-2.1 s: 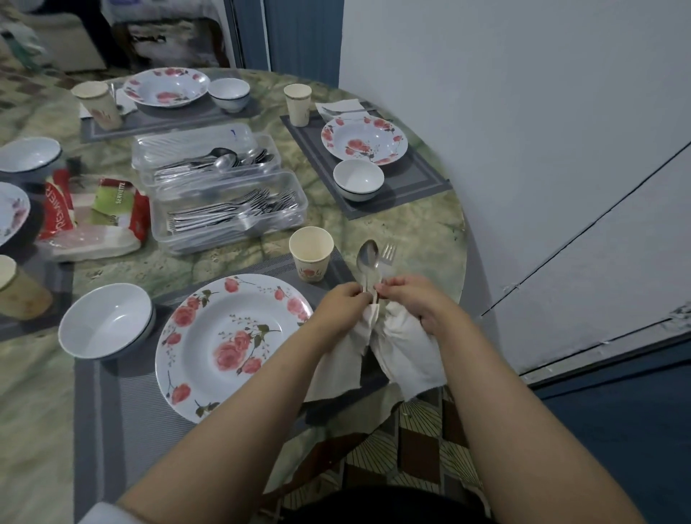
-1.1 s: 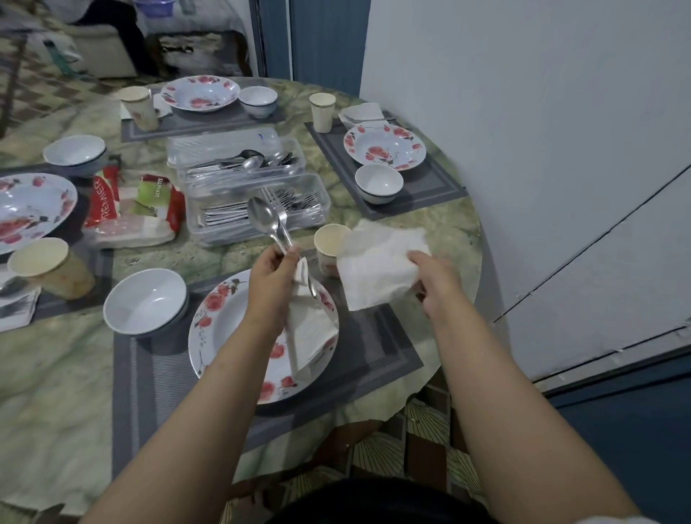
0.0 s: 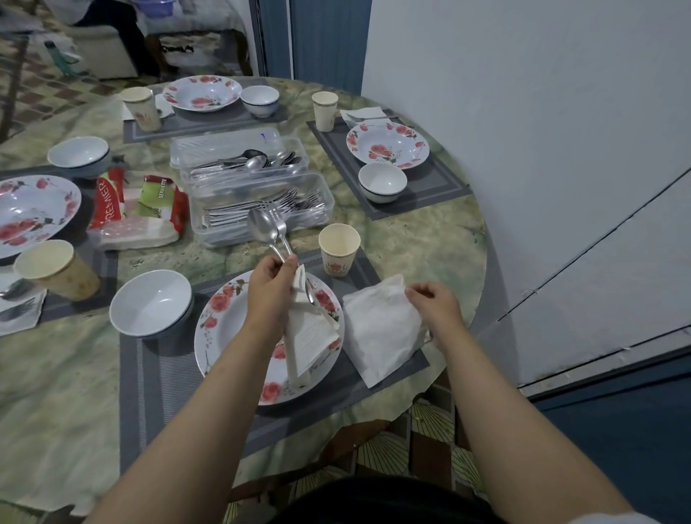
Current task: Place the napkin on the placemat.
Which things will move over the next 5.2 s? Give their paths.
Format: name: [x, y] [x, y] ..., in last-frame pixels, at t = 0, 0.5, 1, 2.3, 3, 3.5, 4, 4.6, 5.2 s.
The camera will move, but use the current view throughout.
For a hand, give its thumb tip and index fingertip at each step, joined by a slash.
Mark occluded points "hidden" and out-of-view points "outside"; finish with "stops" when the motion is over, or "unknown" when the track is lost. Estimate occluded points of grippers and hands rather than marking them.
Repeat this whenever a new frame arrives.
white paper napkin: [382, 328] [381, 327] [383, 334] [372, 312] [374, 316] [379, 318] [371, 325] stops
white paper napkin: [309, 333] [308, 336] [307, 337] [308, 338] [309, 335] [311, 338] [313, 338] [330, 353] [308, 351]
metal spoon: [279, 252] [279, 253] [281, 254] [284, 255] [287, 253] [291, 254] [304, 253] [385, 279] [369, 319]
metal fork: [288, 248] [289, 250] [292, 250] [294, 251] [296, 249] [301, 251] [317, 253] [390, 287] [373, 319]
left hand: [296, 254]/[299, 265] [297, 255]/[301, 265] [298, 258]/[302, 267] [300, 262]/[305, 269] [302, 260]/[307, 268] [307, 261]/[310, 270] [321, 261]/[322, 273] [353, 274]/[354, 293] [300, 275]/[310, 286]
right hand: [409, 291]/[409, 291] [402, 292]/[402, 281] [395, 297]/[408, 308] [391, 294]/[395, 305] [398, 315]/[403, 298] [400, 315]/[416, 316] [409, 293]/[413, 299] [370, 266]/[374, 276] [363, 311]/[369, 320]

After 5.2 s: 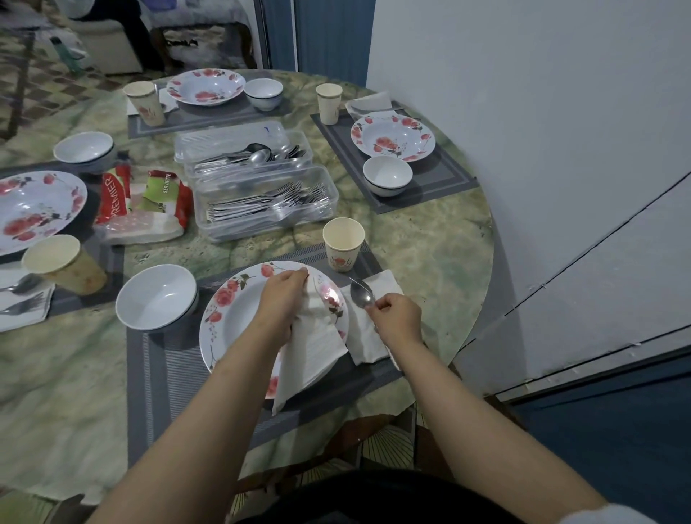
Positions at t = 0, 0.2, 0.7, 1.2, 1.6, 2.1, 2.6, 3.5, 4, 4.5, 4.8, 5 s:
white paper napkin: [367, 322] [367, 322] [367, 322] [367, 322] [367, 322] [371, 318] [367, 317] [365, 319] [379, 312] stops
white paper napkin: [312, 346] [310, 346] [306, 347] [304, 348] [304, 349] [305, 349] [305, 346] [304, 346] [302, 346] [297, 344] [268, 286] [209, 284]
metal fork: [378, 313] [374, 305] [405, 270] [397, 310] [398, 309] [383, 291] [384, 291] [384, 294] [385, 310] stops
left hand: [304, 270]/[314, 280] [304, 271]/[314, 284] [299, 276]/[309, 289] [304, 275]/[315, 291] [303, 274]/[313, 286] [301, 277]/[313, 287] [299, 274]/[307, 278] [298, 275]/[308, 282] [293, 276]/[302, 286] [288, 269]/[299, 281] [239, 233]/[246, 238] [188, 236]/[180, 216]
right hand: [367, 306]/[374, 315] [369, 302]/[372, 307] [399, 270]/[398, 277] [385, 301]/[389, 299] [391, 304]/[398, 293] [390, 312]/[386, 306] [374, 321]/[379, 315] [368, 314]/[367, 305] [404, 307]/[403, 294] [408, 299]/[401, 294] [287, 231]/[287, 231] [201, 255]/[216, 254]

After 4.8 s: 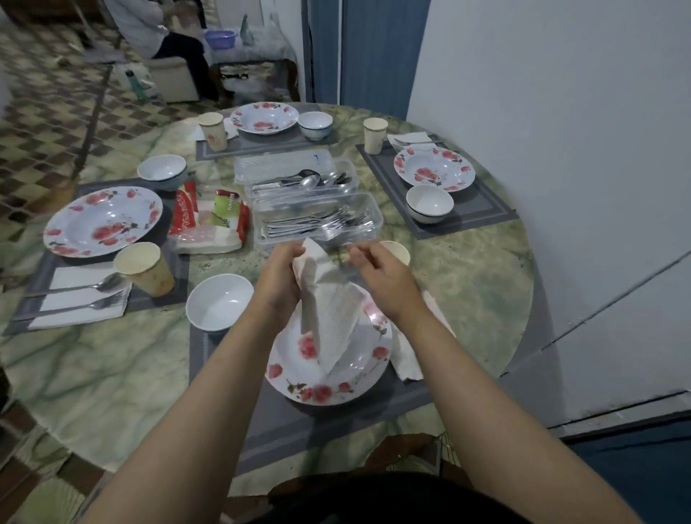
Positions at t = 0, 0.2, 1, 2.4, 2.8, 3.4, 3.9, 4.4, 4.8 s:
white paper napkin: [327, 300] [279, 294] [20, 221] [224, 176] [215, 186] [219, 192] [222, 208] [222, 211] [225, 218]
red Premier napkin package: [209, 223] [209, 223] [209, 223] [181, 213] [168, 207] [175, 211] [190, 225] [189, 221] [198, 226]
left hand: [306, 251]/[310, 255] [265, 251]/[260, 233] outside [195, 198]/[194, 198] [183, 195]/[179, 193] [202, 182]/[211, 185] [205, 201]/[215, 196] [211, 204]/[217, 200] [218, 208]/[236, 202]
right hand: [350, 251]/[347, 251] [276, 268]/[285, 268] [13, 208]/[39, 200] [217, 188]/[226, 180] [201, 199]/[218, 191] [224, 195]/[233, 213] [223, 221]/[234, 219] [222, 207]/[239, 218] [227, 224]/[234, 227]

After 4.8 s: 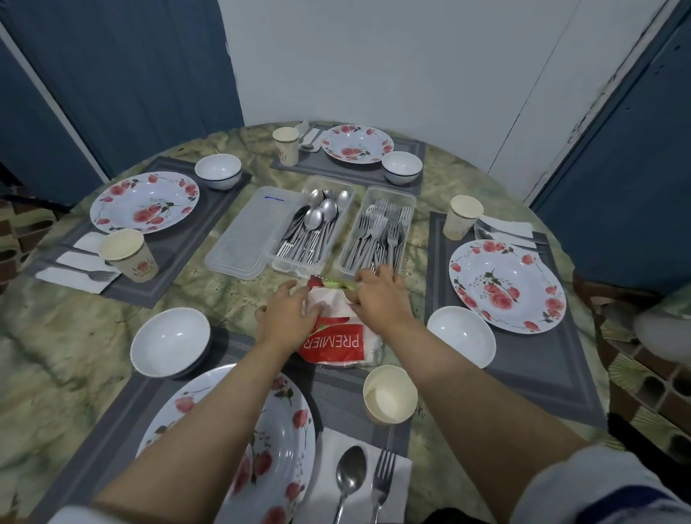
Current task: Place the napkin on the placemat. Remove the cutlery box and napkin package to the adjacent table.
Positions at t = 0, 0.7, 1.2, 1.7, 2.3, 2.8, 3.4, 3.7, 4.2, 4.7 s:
red Premier napkin package: [339, 330] [336, 324] [329, 325] [329, 326] [326, 317] stops
clear lid with blue mark: [254, 231] [254, 231] [254, 231] [254, 231] [255, 230] [239, 232] [358, 184] [380, 225] [383, 239] [382, 234]
plain clear lid: hidden hidden hidden hidden hidden [278, 223] [245, 187] [305, 217] [314, 224] [316, 216]
left hand: [321, 301]/[309, 285] [310, 304]/[311, 291] [297, 321]/[283, 299] [262, 272]/[259, 264] [226, 252]/[220, 246] [200, 230]/[214, 249] [210, 212]/[219, 217] [271, 217]/[274, 228] [293, 232]/[284, 238] [339, 257]/[315, 222]
right hand: [351, 302]/[349, 301] [360, 305]/[366, 299] [357, 311]/[358, 301] [329, 271]/[326, 282] [258, 268]/[258, 270] [241, 258]/[241, 254] [350, 226]/[348, 224] [392, 243]/[396, 246] [392, 272]/[405, 271] [373, 248]/[412, 248]

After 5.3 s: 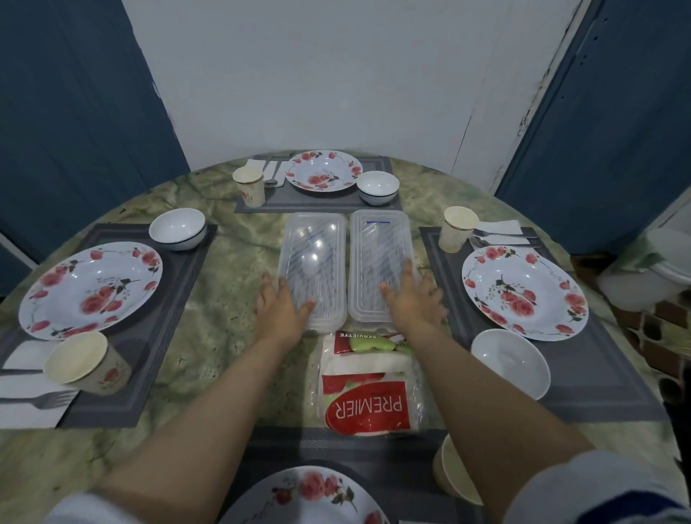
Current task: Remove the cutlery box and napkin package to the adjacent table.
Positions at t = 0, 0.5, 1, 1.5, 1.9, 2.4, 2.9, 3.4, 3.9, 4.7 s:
red Premier napkin package: [368, 385] [368, 385] [368, 385] [368, 385] [368, 385] [368, 385] [368, 385] [368, 385] [368, 385] [342, 287]
clear lid with blue mark: [382, 265] [381, 261] [384, 270] [384, 278] [386, 285] [389, 290] [389, 289] [385, 282] stops
plain clear lid: [313, 268] [311, 266] [308, 271] [311, 281] [309, 287] [311, 295] [304, 291] [308, 283] [307, 281] [306, 289]
clear box of spoons: [313, 276] [313, 276] [313, 276] [313, 276] [313, 276] [313, 276] [313, 276] [310, 285] [308, 290] [305, 302]
clear box of forks: [382, 273] [382, 273] [382, 273] [382, 273] [382, 273] [382, 273] [382, 273] [385, 285] [382, 296] [382, 296]
left hand: [312, 297]/[280, 273] [341, 298]/[321, 269] [342, 286]/[311, 271] [341, 271]/[307, 241] [324, 241]/[310, 232] [337, 218]/[330, 217] [305, 225]/[295, 212] [305, 260]/[300, 247] [288, 307]/[286, 301] [281, 280]/[284, 293]
right hand: [384, 282]/[411, 256] [350, 288]/[375, 263] [351, 286]/[379, 266] [347, 259]/[363, 237] [359, 230]/[365, 219] [354, 218]/[356, 221] [380, 225]/[393, 218] [404, 263]/[407, 271] [396, 360]/[419, 358] [369, 258]/[387, 253]

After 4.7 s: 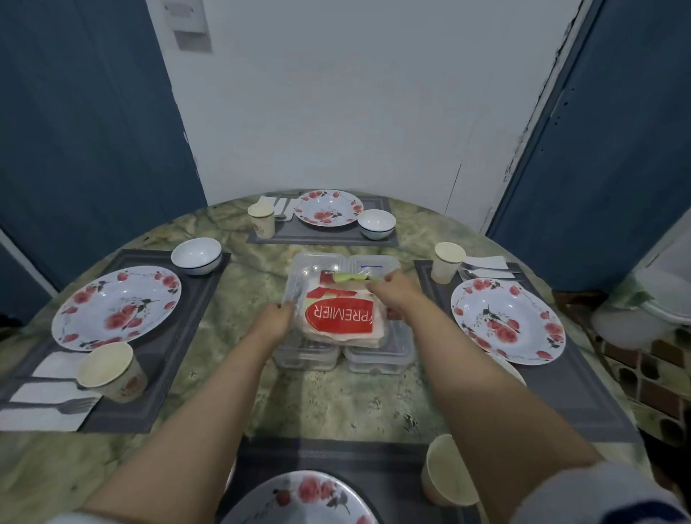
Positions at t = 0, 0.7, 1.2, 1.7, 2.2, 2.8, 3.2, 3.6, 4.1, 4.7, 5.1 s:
red Premier napkin package: [342, 309] [344, 299] [345, 296] [314, 270] [65, 329] hidden hidden hidden hidden hidden hidden
clear lid with blue mark: [378, 313] [377, 310] [379, 313] [359, 297] [159, 471] hidden hidden hidden hidden hidden hidden
plain clear lid: [310, 311] [312, 310] [312, 312] [274, 305] outside hidden hidden hidden hidden hidden hidden
clear box of spoons: [310, 321] [312, 316] [312, 319] [275, 319] outside hidden hidden hidden hidden hidden hidden
clear box of forks: [378, 323] [377, 318] [379, 322] [360, 309] [172, 517] hidden hidden hidden hidden hidden hidden
left hand: [288, 302]/[290, 314] [298, 293]/[288, 309] [293, 297]/[282, 309] [243, 287]/[230, 298] outside unknown
right hand: [366, 284]/[383, 281] [399, 285]/[403, 304] [388, 297]/[409, 312] [373, 275]/[385, 290] [187, 348]/[208, 358] unknown

